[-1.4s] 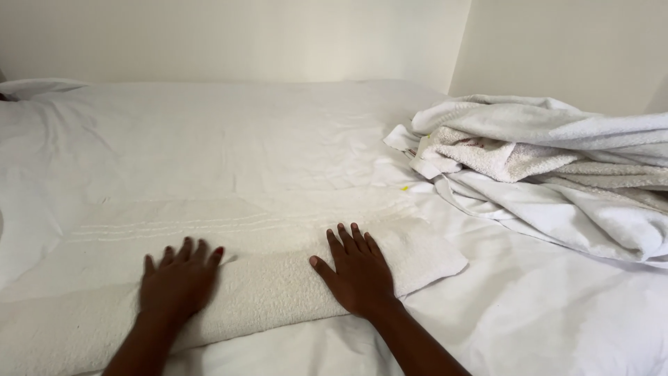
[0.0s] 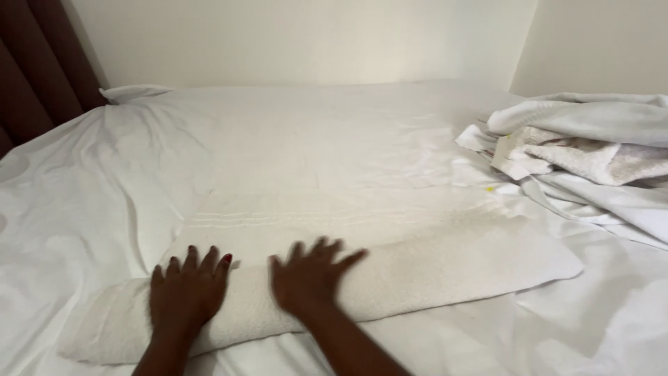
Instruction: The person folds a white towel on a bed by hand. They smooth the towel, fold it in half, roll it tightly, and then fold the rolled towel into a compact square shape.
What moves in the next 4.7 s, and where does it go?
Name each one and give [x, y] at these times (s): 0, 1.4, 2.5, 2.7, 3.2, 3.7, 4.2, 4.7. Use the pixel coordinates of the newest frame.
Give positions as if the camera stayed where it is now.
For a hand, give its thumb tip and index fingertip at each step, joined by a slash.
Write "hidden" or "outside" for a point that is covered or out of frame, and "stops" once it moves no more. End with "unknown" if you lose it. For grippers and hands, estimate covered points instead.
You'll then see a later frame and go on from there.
white towel with yellow tag: [324, 269] [329, 268] [322, 272] [333, 273] [314, 249] stops
left hand: [225, 263]/[211, 248] [219, 338]/[200, 270] [165, 334]/[198, 318] [151, 341]/[183, 307] [169, 282]/[153, 269] [147, 270]/[147, 263] [141, 266]/[150, 251] [238, 258]/[230, 239]
right hand: [277, 261]/[299, 242] [221, 283]/[223, 272] [217, 320]/[227, 306] [228, 300]/[233, 285] [230, 249]/[230, 244] [217, 250]/[236, 245] [243, 242]/[245, 240] [258, 263]/[279, 234]

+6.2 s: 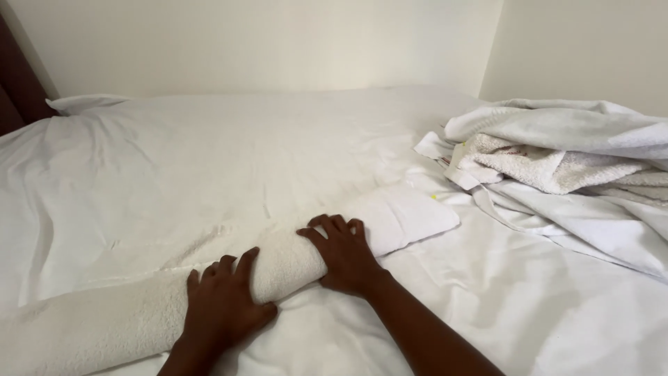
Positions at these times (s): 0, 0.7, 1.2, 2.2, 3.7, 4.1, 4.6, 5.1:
white towel with yellow tag: [230, 280] [244, 296] [251, 297] [277, 297] [280, 298] [280, 298] [289, 292] [295, 286]
left hand: [276, 310]/[254, 250] [260, 327]/[264, 254] [329, 255]/[309, 261] [355, 269]/[318, 263] [344, 282]/[336, 256] [292, 274]/[277, 267] [300, 266]/[282, 261] [302, 254]/[282, 241]
right hand: [317, 278]/[302, 233] [353, 286]/[320, 249] [361, 236]/[368, 231] [449, 243]/[468, 229] [373, 273]/[386, 247] [398, 249]/[414, 240] [362, 249]/[386, 262] [417, 233]/[434, 249]

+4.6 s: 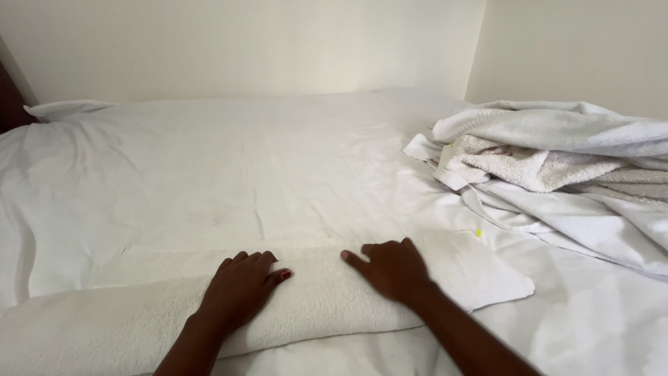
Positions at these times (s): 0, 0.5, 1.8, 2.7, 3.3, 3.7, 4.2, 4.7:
white towel with yellow tag: [280, 298] [285, 292] [308, 285] [285, 292] [286, 294] [286, 291] [305, 291] [304, 293]
left hand: [290, 272]/[272, 267] [292, 260]/[272, 248] [388, 246]/[358, 241] [350, 317]/[343, 253] [366, 311]/[352, 260] [366, 298]/[364, 254] [382, 291]/[383, 254] [369, 288]/[383, 253]
right hand: [351, 253]/[374, 265] [404, 236]/[420, 252] [419, 221]/[436, 231] [400, 279]/[404, 235] [400, 311]/[388, 254] [408, 315]/[387, 256] [422, 291]/[401, 251] [438, 282]/[418, 243]

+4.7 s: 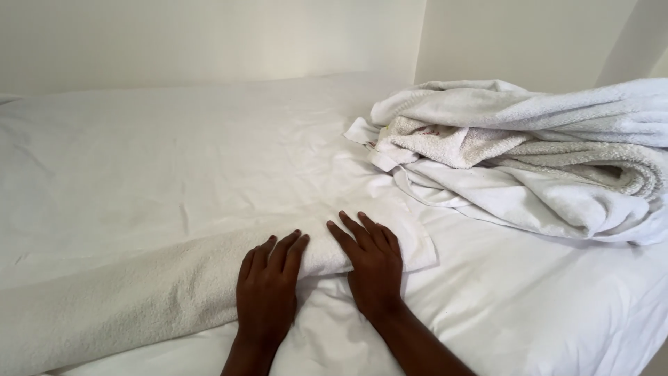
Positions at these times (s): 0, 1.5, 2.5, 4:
white towel with yellow tag: [217, 282] [181, 291] [163, 288] [156, 288]
left hand: [289, 271]/[301, 234] [179, 274]/[191, 251] [39, 247]/[37, 252] outside
right hand: [355, 258]/[333, 221] [177, 271]/[177, 253] [59, 257]/[97, 247] outside

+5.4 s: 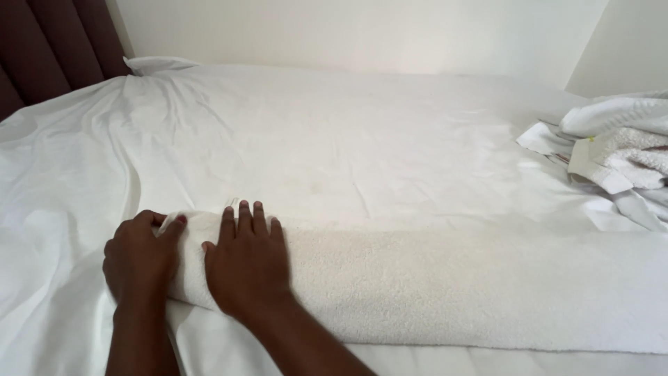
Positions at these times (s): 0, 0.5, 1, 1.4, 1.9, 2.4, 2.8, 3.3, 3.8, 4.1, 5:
white towel with yellow tag: [386, 287] [388, 282] [395, 286] [396, 280] [398, 281] [393, 283] [405, 276] [397, 284] [409, 294] [418, 294] [455, 301]
left hand: [179, 223]/[167, 229] [173, 218]/[154, 223] [327, 233]/[309, 244] [313, 219]/[301, 232] [360, 263]/[354, 227] [382, 297]/[358, 231] [371, 305]/[377, 238] [360, 265]/[352, 227] [341, 267]/[314, 235] [570, 314]/[531, 264] [599, 305]/[588, 256]
right hand: [208, 245]/[236, 209] [327, 247]/[352, 232] [353, 247]/[371, 248] [357, 245]/[367, 231] [355, 248]/[365, 231] [394, 259]/[429, 224] [371, 333]/[386, 240] [410, 277]/[425, 237] [571, 279]/[562, 250] [577, 286]/[569, 251] [658, 281]/outside

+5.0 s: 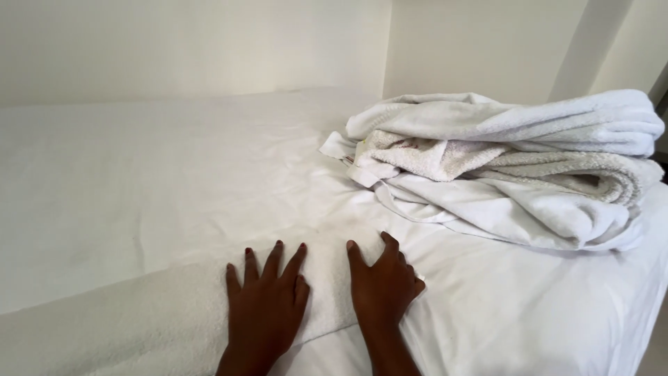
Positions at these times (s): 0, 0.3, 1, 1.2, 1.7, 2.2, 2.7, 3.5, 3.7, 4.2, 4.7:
white towel with yellow tag: [177, 319] [188, 318] [164, 320] [154, 318] [138, 324] [108, 317] [108, 314] [112, 311] [116, 313] [110, 319] [93, 320]
left hand: [303, 280]/[300, 240] [305, 280]/[298, 241] [312, 291]/[294, 254] [304, 291]/[289, 254] [270, 302]/[259, 264] [190, 241]/[185, 222] [164, 259]/[175, 228] [241, 254]/[218, 216] [242, 252]/[217, 217] [196, 239]/[190, 230] [202, 266]/[180, 221]
right hand: [349, 246]/[386, 235] [357, 251]/[413, 245] [282, 255]/[308, 199] [241, 280]/[241, 204] [202, 269]/[199, 234] [179, 301]/[212, 217] [208, 305]/[172, 280] [278, 350]/[304, 300] [270, 288]/[322, 251] [208, 273]/[251, 214] [197, 235]/[237, 202]

